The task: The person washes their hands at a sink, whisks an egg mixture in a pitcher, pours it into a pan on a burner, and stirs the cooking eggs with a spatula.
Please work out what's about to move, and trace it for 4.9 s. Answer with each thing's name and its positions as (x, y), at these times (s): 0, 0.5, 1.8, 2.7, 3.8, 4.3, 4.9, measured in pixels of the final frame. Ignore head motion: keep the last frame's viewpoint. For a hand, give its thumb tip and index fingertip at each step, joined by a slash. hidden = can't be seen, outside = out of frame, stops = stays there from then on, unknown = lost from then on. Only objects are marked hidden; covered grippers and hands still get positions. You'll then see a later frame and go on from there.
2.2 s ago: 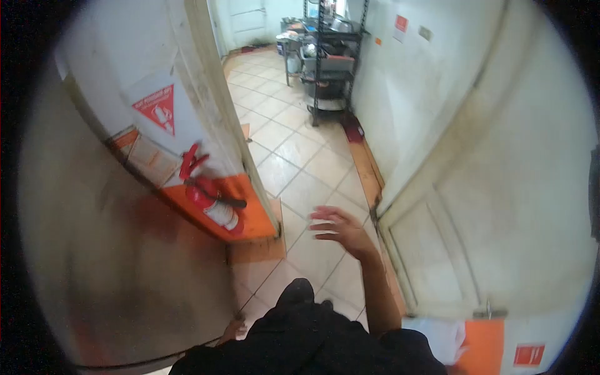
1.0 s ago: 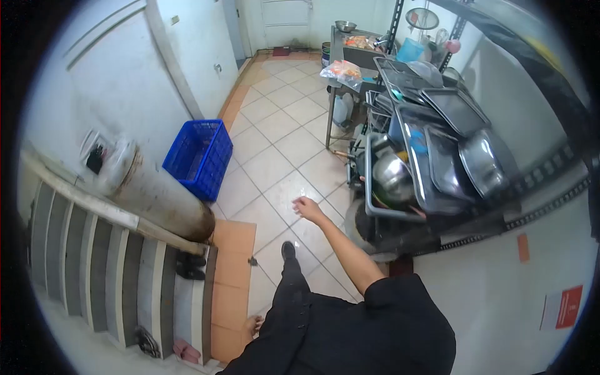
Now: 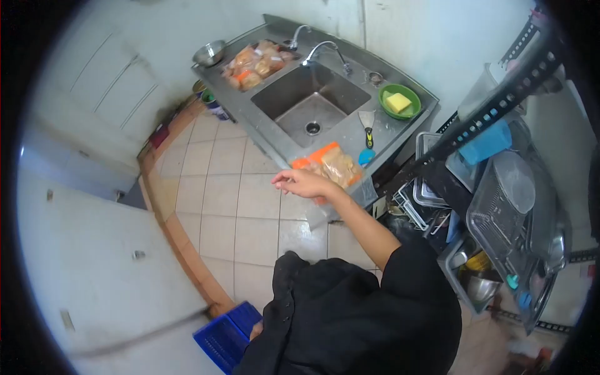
left hand: (258, 304)/(260, 303) (224, 121)/(228, 121) (295, 88)/(302, 95) (297, 84)/(303, 93) (287, 103)/(291, 106) (286, 98)/(282, 104) (314, 157)/(319, 154)
right hand: (281, 186)/(278, 184) (304, 94)/(310, 90) (296, 92)/(303, 94) (301, 89)/(298, 93) (342, 76)/(340, 78) (300, 98)/(305, 98) (350, 244)/(357, 221)

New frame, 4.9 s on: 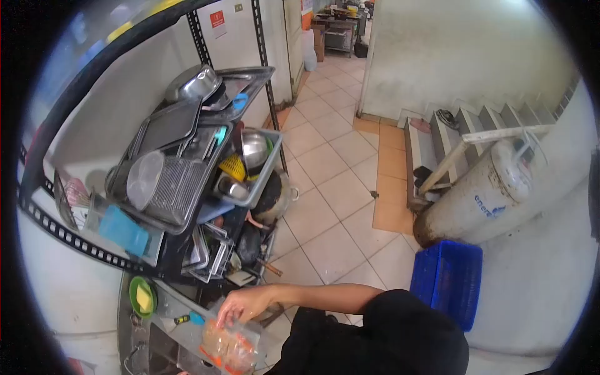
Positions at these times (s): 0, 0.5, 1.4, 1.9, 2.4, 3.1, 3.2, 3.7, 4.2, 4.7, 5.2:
left hand: (204, 364)/(202, 359) (316, 142)/(323, 146) (307, 31)/(308, 33) outside outside (364, 24)/(364, 25) (363, 24)/(363, 25) (357, 23)/(357, 25) (358, 23)/(357, 25) (357, 25)/(355, 26) (357, 20)/(356, 22)
right hand: (242, 324)/(221, 327) (389, 145)/(378, 146) (339, 59)/(340, 61) (356, 56)/(356, 59) (363, 40)/(363, 43) (386, 51)/(386, 53) (389, 51)/(390, 52) (386, 36)/(386, 37) (375, 27)/(375, 28) (355, 16)/(354, 18) (354, 14)/(356, 14)

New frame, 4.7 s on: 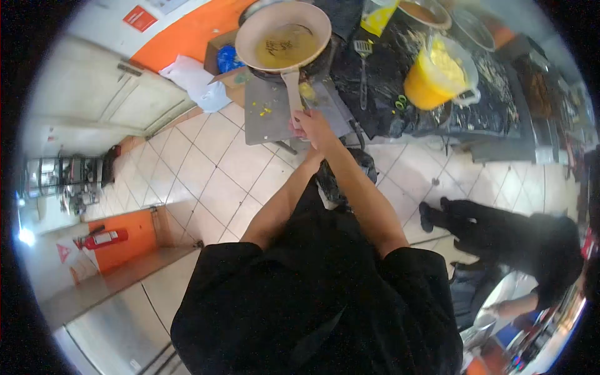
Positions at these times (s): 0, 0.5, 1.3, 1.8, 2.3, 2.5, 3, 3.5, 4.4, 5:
left hand: (328, 139)/(326, 132) (314, 131)/(319, 129) (304, 152)/(306, 153) (305, 158)/(304, 160) (255, 54)/(248, 35) outside (291, 6)/outside (229, 2)/outside (234, 43)/(227, 31) (260, 139)/(267, 127)
right hand: (293, 112)/(291, 116) (295, 103)/(293, 113) (301, 108)/(302, 114) (302, 105)/(302, 109) (302, 107)/(301, 111) (303, 106)/(300, 111) (302, 104)/(301, 110) (301, 105)/(305, 112) (307, 105)/(309, 109) (306, 107)/(309, 111)

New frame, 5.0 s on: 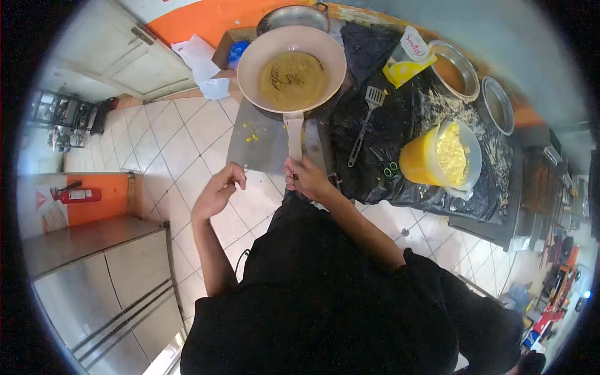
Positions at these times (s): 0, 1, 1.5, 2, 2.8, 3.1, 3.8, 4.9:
metal whisk: (441, 128) (441, 128) (441, 128) (451, 155) (452, 153) (450, 146) (446, 139) (454, 158)
left hand: (232, 190)/(241, 181) (245, 193)/(249, 194) (240, 198)/(252, 190) (427, 149)/(419, 137) (433, 143)/(432, 131) stops
right hand: (289, 161)/(290, 166) (283, 161)/(282, 167) (455, 125)/(462, 116) (461, 131)/(457, 138) (457, 132)/(457, 146) (457, 128)/(453, 140) (454, 127)/(449, 136) (455, 139)/(452, 146)

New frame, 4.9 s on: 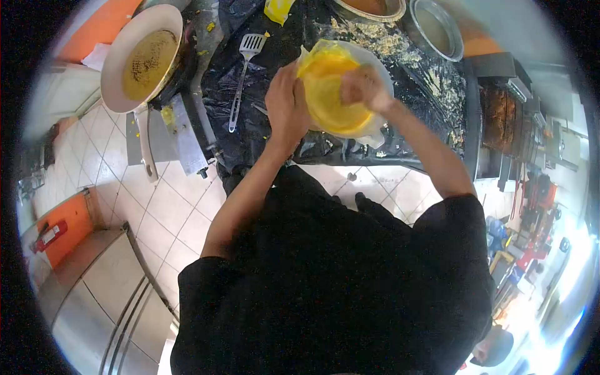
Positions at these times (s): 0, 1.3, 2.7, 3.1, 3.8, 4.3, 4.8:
metal whisk: (349, 94) (346, 94) (322, 86) (322, 86) (308, 79) stops
left hand: (299, 81)/(299, 64) (346, 114)/(348, 89) (332, 95)/(329, 81) (327, 98)/(320, 81) (289, 117)/(270, 83) (146, 142)/(158, 146) (155, 141)/(158, 146)
right hand: (341, 69)/(340, 79) (384, 75)/(368, 80) (360, 128)/(374, 127) (361, 129)/(372, 127) (375, 134)/(385, 129) (374, 134)/(387, 126) (387, 138)/(393, 134)

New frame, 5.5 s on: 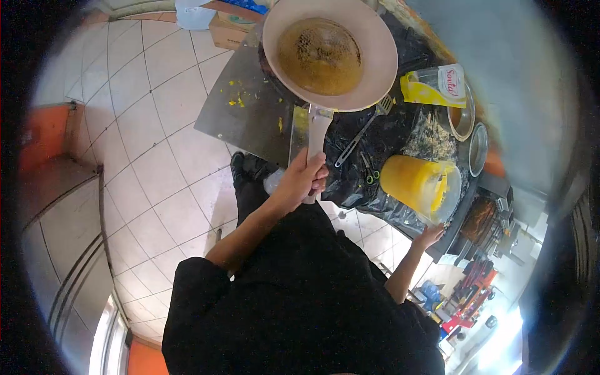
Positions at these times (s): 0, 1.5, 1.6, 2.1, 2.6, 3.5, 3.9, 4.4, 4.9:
clear plastic pitcher of egg mixture: (421, 187) (424, 182) (426, 182) (427, 180) (461, 199) (462, 190) (460, 188) (450, 175) (438, 161)
metal whisk: (439, 174) (436, 181) (435, 181) (438, 185) (476, 215) (522, 195) (524, 178) (505, 128) (489, 97)
left hand: (324, 154)/(321, 160) (440, 176)/(441, 170) (440, 175)/(440, 171) (446, 182)/(442, 178) (482, 218)/(481, 216) (559, 226)/(562, 196) (575, 223)/(578, 182) (569, 136)/(560, 95) (571, 124)/(555, 73)
right hand: (437, 225)/(441, 221) (417, 212)/(421, 211) (418, 213)/(423, 212) (418, 211)/(423, 212) (455, 232)/(459, 230) (483, 245)/(468, 258) (488, 255)/(469, 269) (494, 231)/(479, 252) (497, 199)/(487, 218)

